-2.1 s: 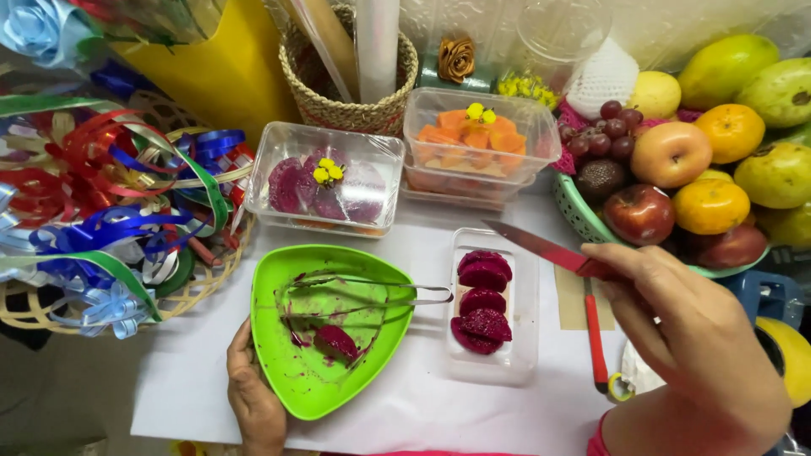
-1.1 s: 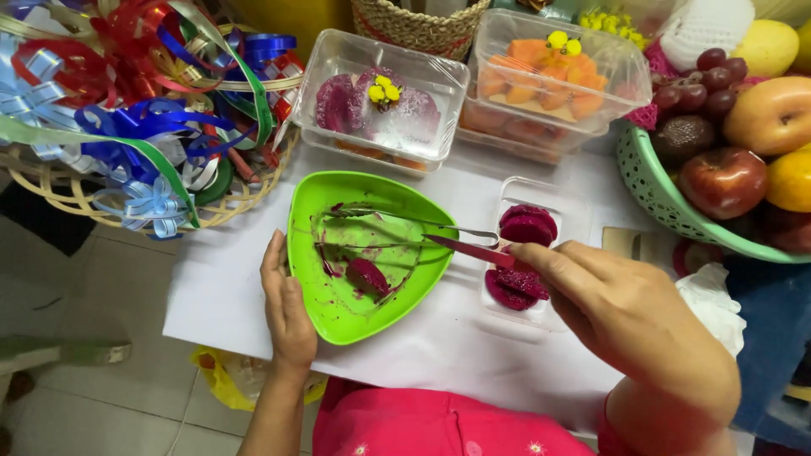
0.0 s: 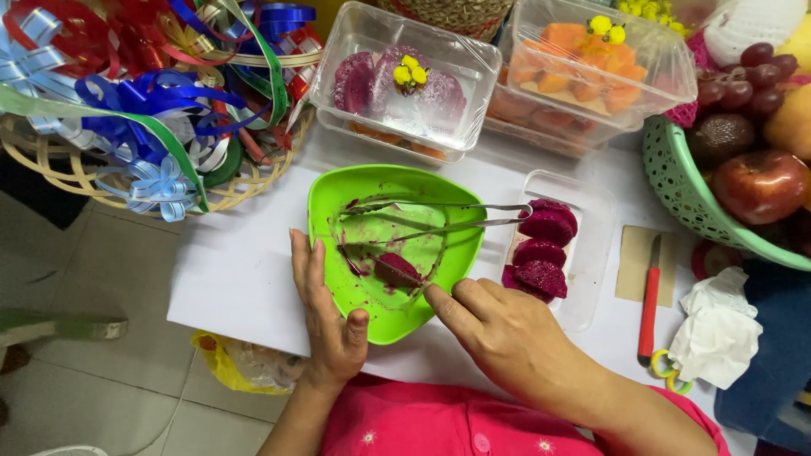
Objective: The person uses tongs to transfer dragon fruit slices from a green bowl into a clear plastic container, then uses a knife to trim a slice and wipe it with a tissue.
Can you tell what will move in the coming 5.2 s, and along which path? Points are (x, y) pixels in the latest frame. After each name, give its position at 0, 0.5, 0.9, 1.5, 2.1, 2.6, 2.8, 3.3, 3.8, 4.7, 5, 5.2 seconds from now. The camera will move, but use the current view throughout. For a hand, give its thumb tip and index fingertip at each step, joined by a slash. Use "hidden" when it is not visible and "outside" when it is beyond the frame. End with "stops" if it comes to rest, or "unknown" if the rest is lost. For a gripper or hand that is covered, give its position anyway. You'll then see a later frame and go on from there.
red-handled kitchen knife: (427, 286) (429, 285) (455, 282) (476, 275) (490, 269) (501, 267) (502, 267) (510, 254) (505, 284) (486, 282) (491, 265) (475, 271)
left hand: (358, 318)/(315, 244) (369, 323)/(324, 247) (355, 322)/(309, 243) (341, 301)/(306, 235) (343, 291)/(296, 235) (330, 281)/(294, 235) (340, 280)/(311, 218) (314, 257)/(287, 212) (316, 261)/(296, 209) (315, 263)/(299, 210) (313, 265)/(298, 212) (318, 276)/(292, 218)
right hand: (469, 311)/(431, 284) (464, 312)/(434, 287) (506, 303)/(473, 285) (524, 295)/(493, 281) (531, 288)/(505, 274) (542, 287)/(514, 274) (542, 287)/(514, 271) (564, 293)/(530, 282) (544, 339)/(512, 306) (546, 310)/(509, 289) (552, 296)/(513, 274) (534, 297)/(494, 275)

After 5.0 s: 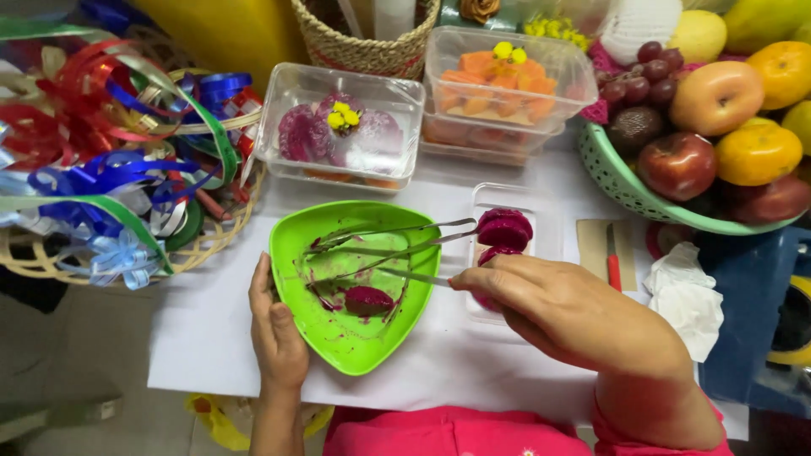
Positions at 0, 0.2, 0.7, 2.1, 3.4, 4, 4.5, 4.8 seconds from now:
red-handled kitchen knife: (437, 280) (426, 288) (399, 313) (399, 305) (394, 318) (392, 325) stops
dragon fruit slice: (369, 300) (369, 300) (369, 300) (367, 308) (354, 308) stops
left hand: (275, 308)/(260, 259) (280, 317)/(252, 266) (388, 387)/(303, 306) (394, 380)/(302, 306) stops
right hand: (498, 299)/(457, 284) (483, 303)/(443, 288) (446, 319)/(406, 310) (446, 325)/(411, 310) (428, 345)/(410, 332) (427, 348)/(406, 339) stops

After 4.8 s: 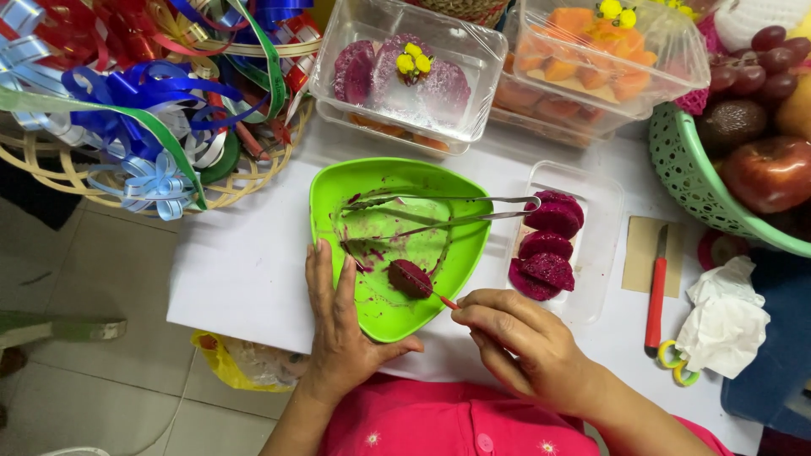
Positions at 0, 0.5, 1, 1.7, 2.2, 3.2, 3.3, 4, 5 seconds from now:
red-handled kitchen knife: (444, 300) (445, 307) (445, 306) (446, 301) (446, 298) (457, 287) (456, 287) (457, 283) (454, 277)
right hand: (478, 328)/(459, 316) (475, 337)/(456, 324) (479, 331)/(459, 322) (486, 332)/(455, 306) (488, 324)/(455, 300) (506, 318)/(464, 289) (508, 317)/(463, 288) (501, 312)/(461, 283) (498, 287)/(487, 292)

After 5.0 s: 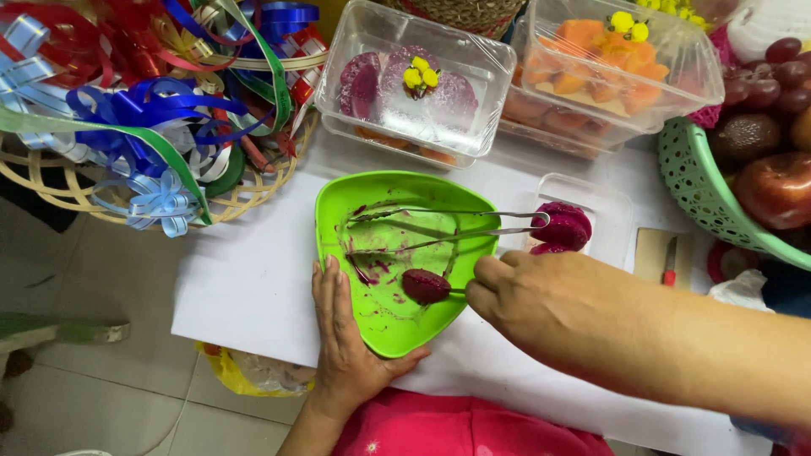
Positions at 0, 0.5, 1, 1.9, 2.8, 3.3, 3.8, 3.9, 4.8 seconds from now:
green triangular bowl: (403, 256) (405, 257) (401, 252) (363, 241) stops
red-handled kitchen knife: (461, 293) (447, 307) (458, 296) (742, 320) (756, 334) (768, 328) outside outside (755, 342)
crumpled white tissue: (738, 347) (738, 347) (738, 347) (724, 339) (721, 345) (730, 349) (810, 367) (779, 360) (708, 353)
crumpled white tissue: (741, 290) (741, 290) (741, 290) (741, 290) (741, 290) (741, 290) (741, 290) (741, 290) (706, 300)
left hand: (431, 354)/(340, 277) (431, 352)/(342, 279) (421, 344)/(323, 274) (388, 364)/(283, 330) (648, 407)/(665, 355) (673, 368)/(693, 319) (626, 321)/(647, 277) (619, 315)/(638, 271) (619, 336)/(637, 290)
right hand: (506, 304)/(495, 309) (484, 331)/(482, 332) (507, 320)/(470, 291) (719, 337)/(752, 340) (713, 342)/(770, 350) (755, 348)/(767, 345) outside (804, 360)/outside (720, 342)/(735, 340)

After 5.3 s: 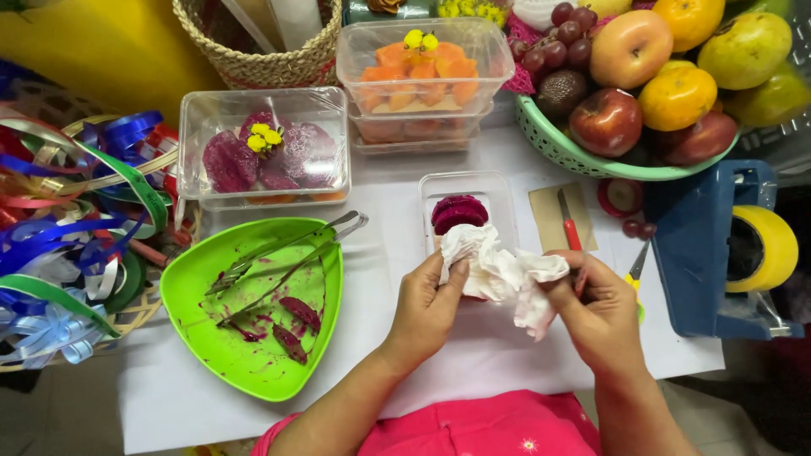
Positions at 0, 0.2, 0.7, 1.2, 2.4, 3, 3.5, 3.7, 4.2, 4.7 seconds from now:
red-handled kitchen knife: (577, 276) (643, 255) (622, 255) (501, 268) (486, 282) (508, 307) (602, 262) (535, 254) (482, 242) (619, 234)
crumpled white tissue: (537, 294) (600, 272) (598, 279) hidden (533, 365) (557, 382) (573, 329) (513, 300) (480, 264) (608, 266)
crumpled white tissue: (479, 260) (480, 258) (487, 255) (471, 251) (487, 253) (464, 245) (466, 247) (472, 257) (470, 266) (596, 244)
left hand: (465, 264)/(461, 286) (459, 260)/(471, 243) (468, 268)/(477, 236) (465, 270)/(478, 257) (468, 276)/(482, 265) (451, 268)/(465, 255) (460, 263)/(467, 244) (466, 275)/(473, 269) (478, 295)/(489, 270) (495, 301)/(485, 238)
right hand: (545, 276)/(540, 266) (615, 262)/(613, 262) (621, 283)/(619, 255) (528, 286)/(537, 278) (499, 330)/(514, 347) (525, 349)/(529, 354) (580, 300)/(573, 306) (535, 279)/(540, 268) (490, 271)/(498, 230) (603, 251)/(623, 247)

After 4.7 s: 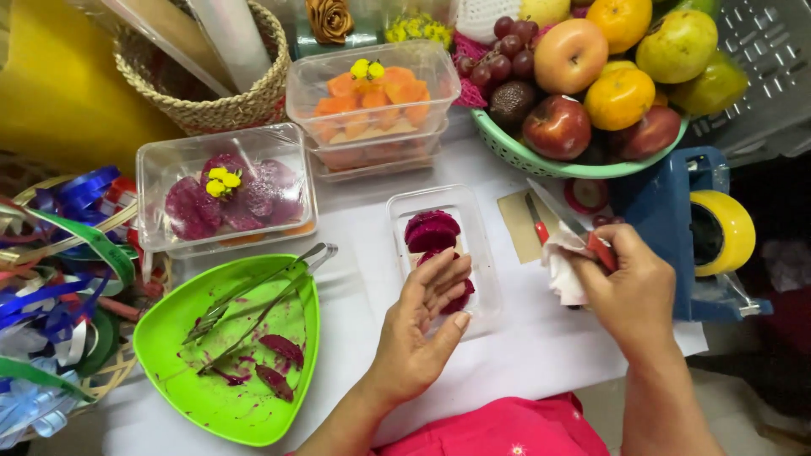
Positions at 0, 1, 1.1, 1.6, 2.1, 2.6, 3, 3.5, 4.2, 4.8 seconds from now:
red-handled kitchen knife: (583, 234) (612, 243) (600, 248) (590, 239) (492, 329) stops
metal tongs: (264, 299) (264, 299) (264, 299) (264, 299) (264, 299) (245, 316) (283, 307) (327, 330) (326, 300) (381, 258)
dragon fruit slice: (283, 350) (283, 350) (283, 350) (283, 350) (283, 350) (283, 350) (283, 350) (283, 350) (282, 345) (318, 291)
crumpled white tissue: (566, 274) (589, 264) (573, 266) stops
crumpled white tissue: (561, 247) (587, 228) (576, 224) (576, 224) (576, 224) (576, 224) (576, 224) (576, 224) hidden hidden
left hand: (466, 318)/(449, 256) (431, 298)/(426, 256) (432, 303)/(428, 262) outside/(432, 405) (158, 447)/(98, 443) (206, 420)/(137, 408) (223, 416)/(146, 415) (224, 419)/(149, 422) (222, 418)/(156, 416) (216, 419)/(157, 414)
right hand: (571, 252)/(590, 245) (619, 263)/(631, 254) (608, 261)/(616, 252) (608, 253)/(618, 241) (368, 303)/(350, 274) (284, 287)/(283, 288) (321, 319)/(329, 297) (370, 329)/(370, 332) (348, 281)/(358, 283) (440, 243)/(421, 230)

